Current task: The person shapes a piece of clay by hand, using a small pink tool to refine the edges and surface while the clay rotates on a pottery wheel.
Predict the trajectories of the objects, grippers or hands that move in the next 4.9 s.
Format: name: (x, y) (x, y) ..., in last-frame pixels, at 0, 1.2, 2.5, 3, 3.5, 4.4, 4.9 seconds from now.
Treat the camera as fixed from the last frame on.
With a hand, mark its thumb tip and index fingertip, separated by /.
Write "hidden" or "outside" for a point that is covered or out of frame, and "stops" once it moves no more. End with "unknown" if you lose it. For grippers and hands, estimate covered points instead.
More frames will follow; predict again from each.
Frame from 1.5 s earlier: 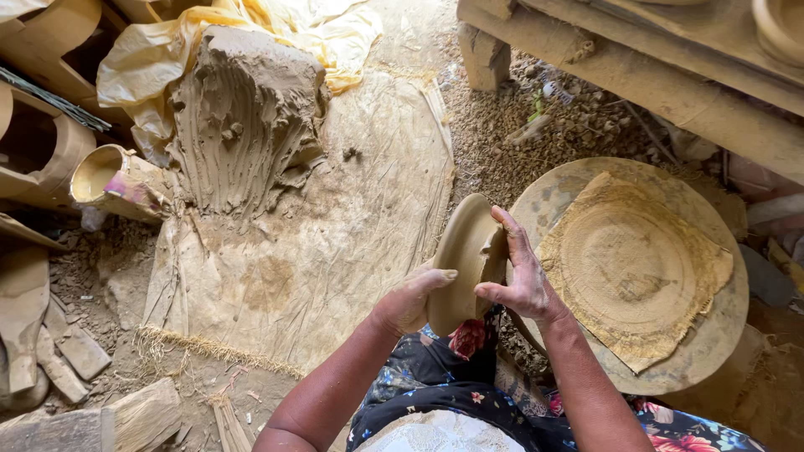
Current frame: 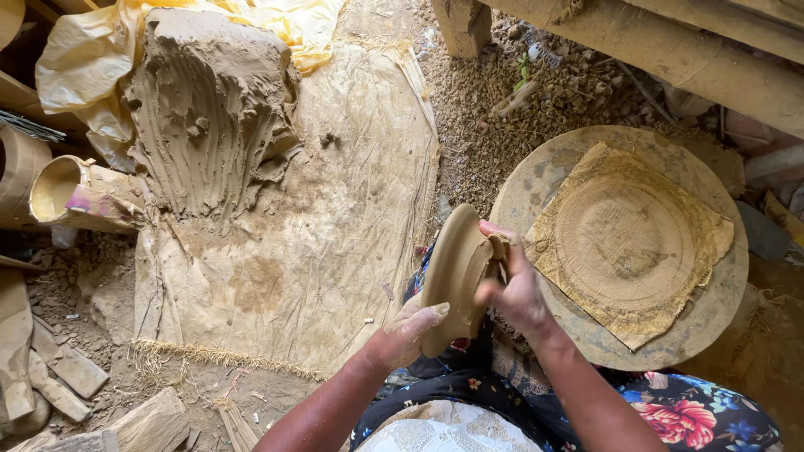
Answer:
round clay lid: (457, 279) (464, 274) (461, 264) (462, 273) (469, 274) (468, 282) (479, 278)
small lump of scrap clay: (498, 250) (515, 254) (485, 299) (519, 264) (530, 265) (530, 288) (537, 287)
left hand: (440, 311)/(463, 294) (455, 311)/(474, 290) (434, 283)/(470, 271) (450, 303)/(469, 282) (461, 313)/(478, 281) (457, 311)/(476, 292) (476, 328)/(487, 279)
right hand: (478, 290)/(486, 229) (495, 252)/(492, 233) (461, 301)/(499, 228) (487, 255)/(486, 242) (502, 261)/(499, 236) (494, 276)/(497, 245) (507, 282)/(508, 237)

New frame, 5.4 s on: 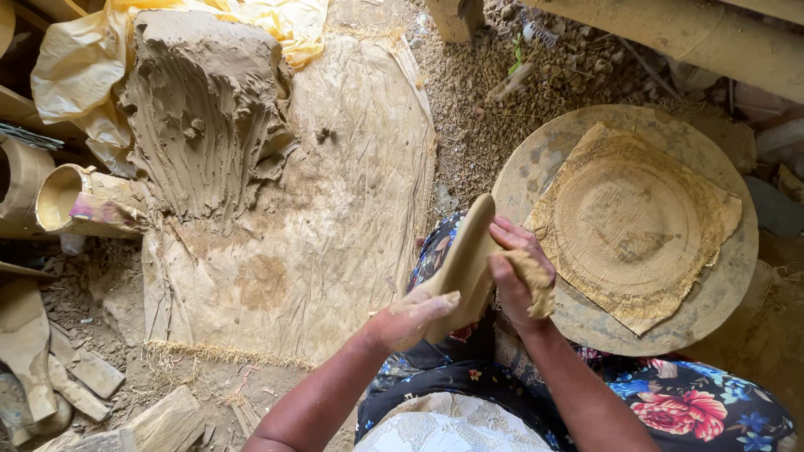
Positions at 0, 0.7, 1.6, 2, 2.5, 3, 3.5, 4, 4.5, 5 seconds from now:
round clay lid: (465, 267) (473, 269) (468, 273) (477, 276) (463, 273) (441, 275) (422, 279) (434, 278) (450, 259) (474, 259)
small lump of scrap clay: (534, 280) (534, 263) (520, 278) (531, 272) (533, 247) (459, 70) (333, 145) stops
left hand: (451, 300)/(469, 265) (465, 311)/(481, 271) (460, 309)/(476, 277) (469, 332)/(479, 282) (451, 318)/(465, 286) (422, 319)/(441, 286) (375, 289)/(428, 270) (378, 274)/(427, 260) (403, 273)/(454, 253) (429, 276)/(483, 257)
right hand: (493, 250)/(491, 230) (496, 270)/(493, 245) (471, 322)/(498, 249) (497, 278)/(500, 232) (498, 234)/(502, 211) (412, 95)/(427, 47) (448, 90)/(440, 72) (470, 317)/(470, 267) (493, 263)/(494, 241) (513, 283)/(519, 245)

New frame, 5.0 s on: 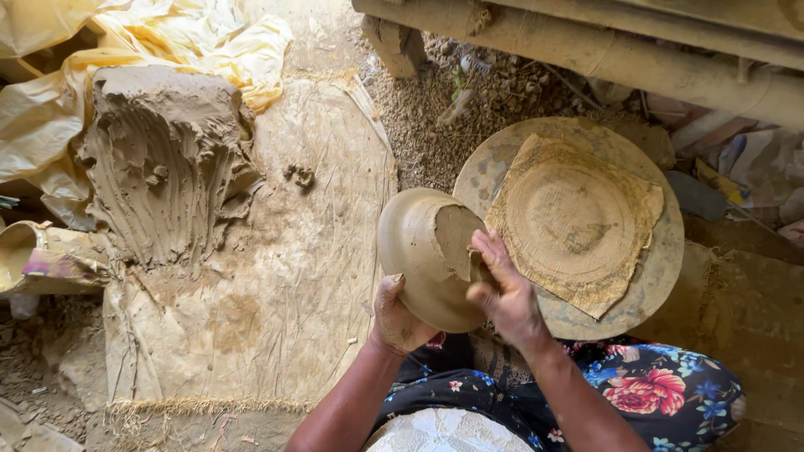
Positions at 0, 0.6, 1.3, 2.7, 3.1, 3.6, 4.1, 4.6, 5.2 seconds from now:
round clay lid: (436, 260) (465, 256) (472, 250) (487, 262) (480, 247) (476, 240) (497, 244) (481, 256) (475, 246)
left hand: (396, 279)/(445, 258) (383, 255)/(440, 231) (417, 264)/(463, 233) (411, 253)/(466, 232) (415, 249)/(469, 226) (418, 248)/(475, 223) (386, 250)/(469, 232) (405, 247)/(462, 230) (407, 247)/(465, 223)
right hand: (473, 277)/(475, 244) (528, 301)/(510, 245) (508, 260)/(509, 233) (528, 282)/(530, 242) (519, 266)/(523, 229) (520, 254)/(527, 218) (586, 279)/(584, 236) (524, 276)/(527, 239) (501, 308)/(526, 230)

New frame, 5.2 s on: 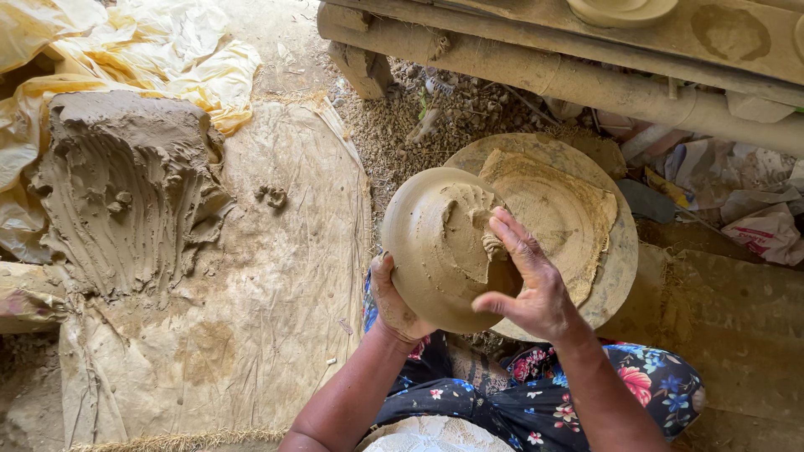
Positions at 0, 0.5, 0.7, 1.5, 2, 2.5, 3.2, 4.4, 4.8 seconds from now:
round clay lid: (450, 250) (454, 241) (471, 247) (459, 258) (463, 253) (486, 256) (469, 264) (483, 268) (476, 281)
left hand: (386, 255)/(439, 229) (407, 267)/(457, 231) (404, 298)/(463, 255) (399, 264)/(447, 235) (419, 282)/(470, 247) (422, 309)/(483, 276) (407, 279)/(461, 246) (385, 283)/(466, 263) (406, 268)/(460, 253)
right hand: (478, 306)/(495, 232) (476, 288)/(502, 227) (542, 247)/(542, 213) (496, 308)/(507, 240) (501, 276)/(509, 234) (555, 257)/(559, 217) (514, 300)/(510, 241) (558, 278)/(560, 231) (510, 336)/(509, 262)

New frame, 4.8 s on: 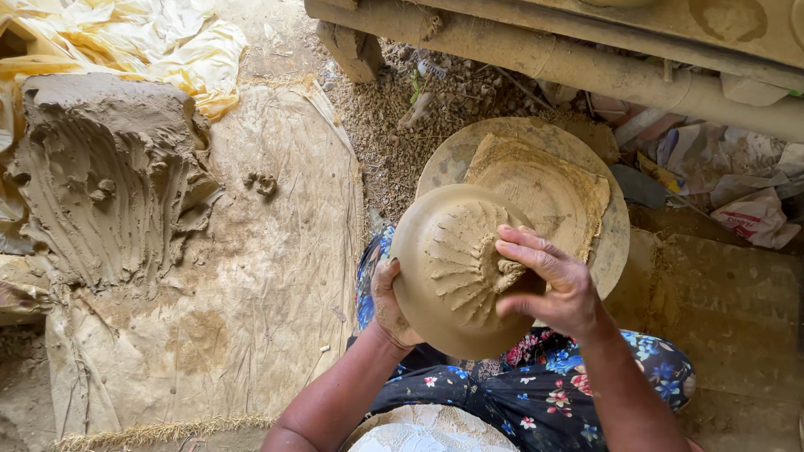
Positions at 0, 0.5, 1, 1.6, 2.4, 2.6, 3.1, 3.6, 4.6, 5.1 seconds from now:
round clay lid: (466, 271) (458, 265) (484, 261) (506, 249) (516, 253) (500, 262) (500, 257) (494, 265) stops
left hand: (395, 259)/(450, 243) (406, 264)/(462, 240) (407, 240)/(482, 240) (491, 301)/(524, 300) (509, 313)/(533, 306) (423, 244)/(506, 252) (485, 296)/(532, 267) (452, 264)/(509, 252) (482, 287)/(525, 267) (453, 256)/(508, 240)
right hand: (500, 326)/(498, 251) (487, 281)/(501, 231) (534, 289)/(536, 231) (539, 262)/(559, 227) (556, 249)/(563, 227) (560, 262)/(561, 233) (529, 262)/(560, 220) (522, 257)/(541, 216) (514, 260)/(557, 204) (531, 251)/(542, 210)

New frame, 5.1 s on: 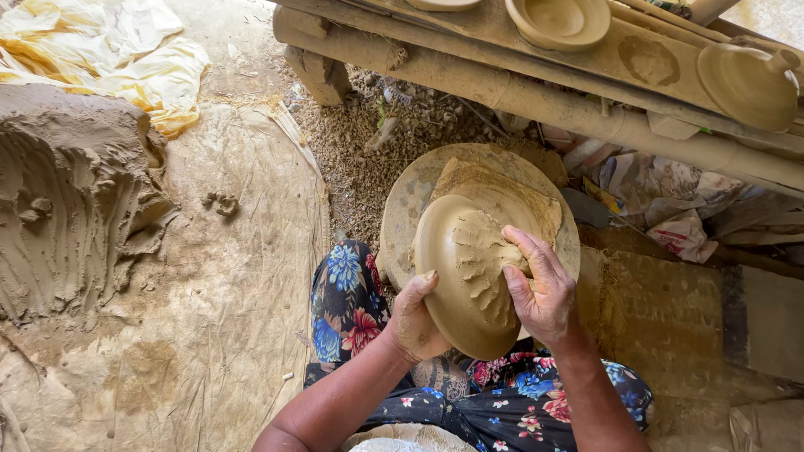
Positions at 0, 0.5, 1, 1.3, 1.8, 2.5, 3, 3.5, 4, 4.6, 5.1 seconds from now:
round clay lid: (469, 276) (481, 280) (471, 274) (485, 268) (494, 271) (500, 293) (502, 298) (494, 300) (487, 309) (471, 319) (467, 314)
left hand: (432, 272)/(481, 256) (401, 268)/(473, 266) (475, 319)/(502, 296) (427, 280)/(483, 269) (474, 369)/(509, 322) (418, 278)/(503, 292) (425, 276)/(512, 291) (430, 309)/(500, 306) (420, 300)/(493, 299) (409, 291)/(465, 296) (411, 305)/(461, 303)
right hand: (503, 266)/(512, 228) (532, 269)/(536, 228) (500, 271)/(521, 238) (522, 298)/(543, 237) (549, 251)/(550, 222) (535, 303)/(569, 255) (540, 306)/(579, 250) (538, 311)/(571, 260) (523, 324)/(561, 271) (516, 327)/(523, 285) (519, 325)/(534, 285)

